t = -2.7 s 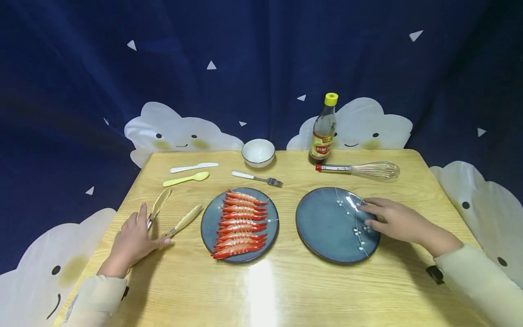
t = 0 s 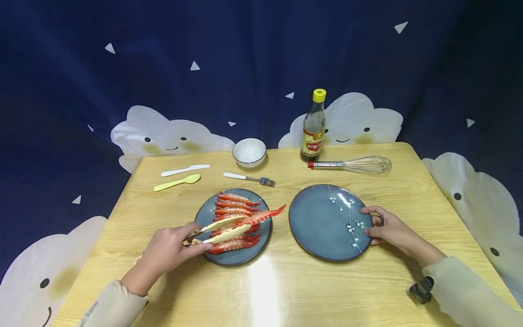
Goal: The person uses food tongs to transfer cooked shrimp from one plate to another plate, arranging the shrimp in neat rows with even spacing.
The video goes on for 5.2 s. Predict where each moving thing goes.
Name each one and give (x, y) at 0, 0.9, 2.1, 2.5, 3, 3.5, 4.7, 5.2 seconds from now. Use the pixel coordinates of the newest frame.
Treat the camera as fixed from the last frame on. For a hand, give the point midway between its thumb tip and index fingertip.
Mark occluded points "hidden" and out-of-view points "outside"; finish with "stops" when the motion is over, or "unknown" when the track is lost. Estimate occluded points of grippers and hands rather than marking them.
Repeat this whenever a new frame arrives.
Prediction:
cream food tongs: (205, 235) (283, 196) (245, 201) (202, 234) (185, 255) (186, 255) (288, 212) (293, 211)
red cooked shrimp: (260, 217) (321, 193) (322, 198) stops
red cooked shrimp: (235, 244) (235, 244) (235, 244) (235, 244) (235, 244) (234, 246) (320, 205) (321, 204)
left hand: (208, 238) (280, 199) (242, 205) (201, 238) (183, 259) (184, 261) (279, 218) (287, 217)

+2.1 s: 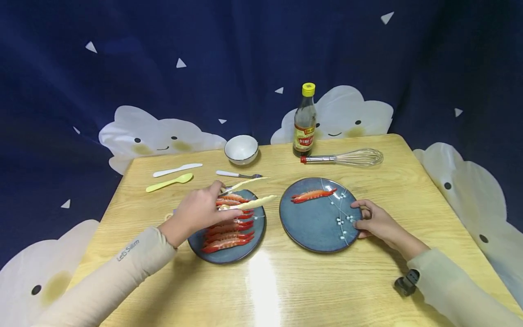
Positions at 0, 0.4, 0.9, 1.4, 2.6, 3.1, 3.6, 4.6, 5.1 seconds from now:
cream food tongs: (235, 199) (193, 234) (178, 255) (179, 255) (278, 209) (283, 208) (286, 206) (205, 217) (183, 247)
red cooked shrimp: (229, 243) (229, 243) (229, 243) (227, 244) (313, 200) (315, 199) stops
left hand: (233, 203) (193, 238) (176, 260) (177, 262) (272, 215) (280, 214) (282, 213) (204, 219) (182, 254)

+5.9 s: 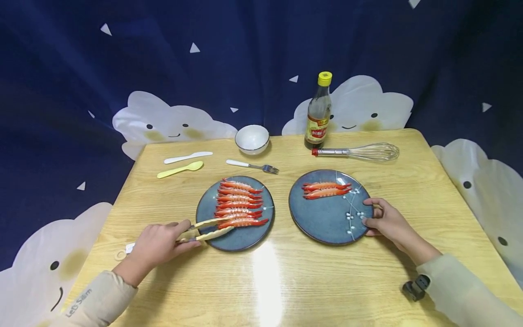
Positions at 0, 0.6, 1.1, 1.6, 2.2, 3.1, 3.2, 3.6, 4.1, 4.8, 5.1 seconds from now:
cream food tongs: (198, 232) (252, 212) (297, 204) (298, 204) (291, 199) (194, 230) (191, 231) (191, 230) (193, 230) (232, 200) (266, 206)
red cooked shrimp: (243, 223) (295, 206) (333, 197) (330, 197) stops
red cooked shrimp: (239, 214) (239, 214) (239, 214) (239, 214) (239, 214) (239, 214) (239, 214) (237, 220) (243, 216) (283, 185) (323, 197)
left hand: (195, 238) (249, 221) (291, 210) (295, 209) (286, 203) (192, 238) (188, 239) (185, 238) (188, 237) (225, 211) (260, 213)

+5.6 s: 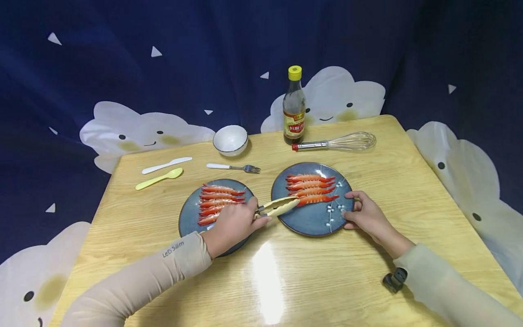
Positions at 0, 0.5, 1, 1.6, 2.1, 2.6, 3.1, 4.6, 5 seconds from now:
cream food tongs: (268, 209) (268, 209) (281, 209) (284, 201) (245, 205) (175, 233) (172, 234) (253, 211) (264, 213)
red cooked shrimp: (208, 218) (208, 218) (208, 218) (208, 218) (208, 218) (208, 218) (212, 223) (305, 200) (313, 203)
left hand: (262, 216) (262, 217) (274, 214) (281, 205) (237, 212) (171, 241) (166, 242) (246, 220) (259, 220)

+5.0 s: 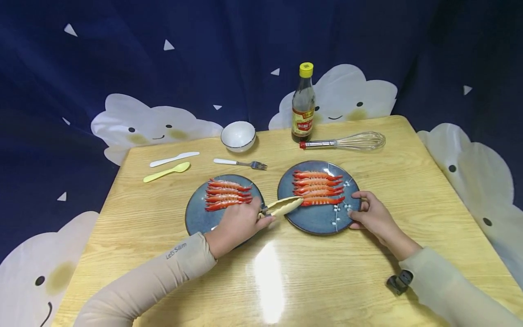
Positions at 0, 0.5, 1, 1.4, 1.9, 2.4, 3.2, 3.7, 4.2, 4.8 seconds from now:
cream food tongs: (272, 209) (273, 209) (275, 210) (289, 213) (295, 212) (296, 209) (199, 213) (182, 220) (182, 223) (214, 211)
red cooked shrimp: (221, 205) (221, 205) (221, 205) (221, 205) (221, 205) (221, 205) (221, 205) (221, 205) (224, 206) (263, 192)
left hand: (267, 216) (267, 217) (268, 218) (284, 219) (290, 217) (290, 214) (196, 221) (177, 229) (178, 231) (210, 220)

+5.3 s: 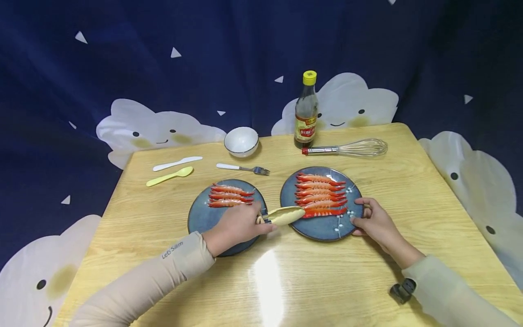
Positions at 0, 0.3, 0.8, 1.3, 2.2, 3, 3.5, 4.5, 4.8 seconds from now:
cream food tongs: (272, 217) (278, 215) (276, 219) (302, 222) (287, 214) (185, 212) (186, 216) (258, 226) (274, 226)
red cooked shrimp: (229, 203) (229, 203) (229, 203) (229, 203) (229, 203) (229, 203) (234, 203) (315, 212) (328, 216)
left hand: (268, 223) (273, 223) (272, 228) (296, 228) (281, 219) (183, 219) (180, 222) (248, 233) (268, 232)

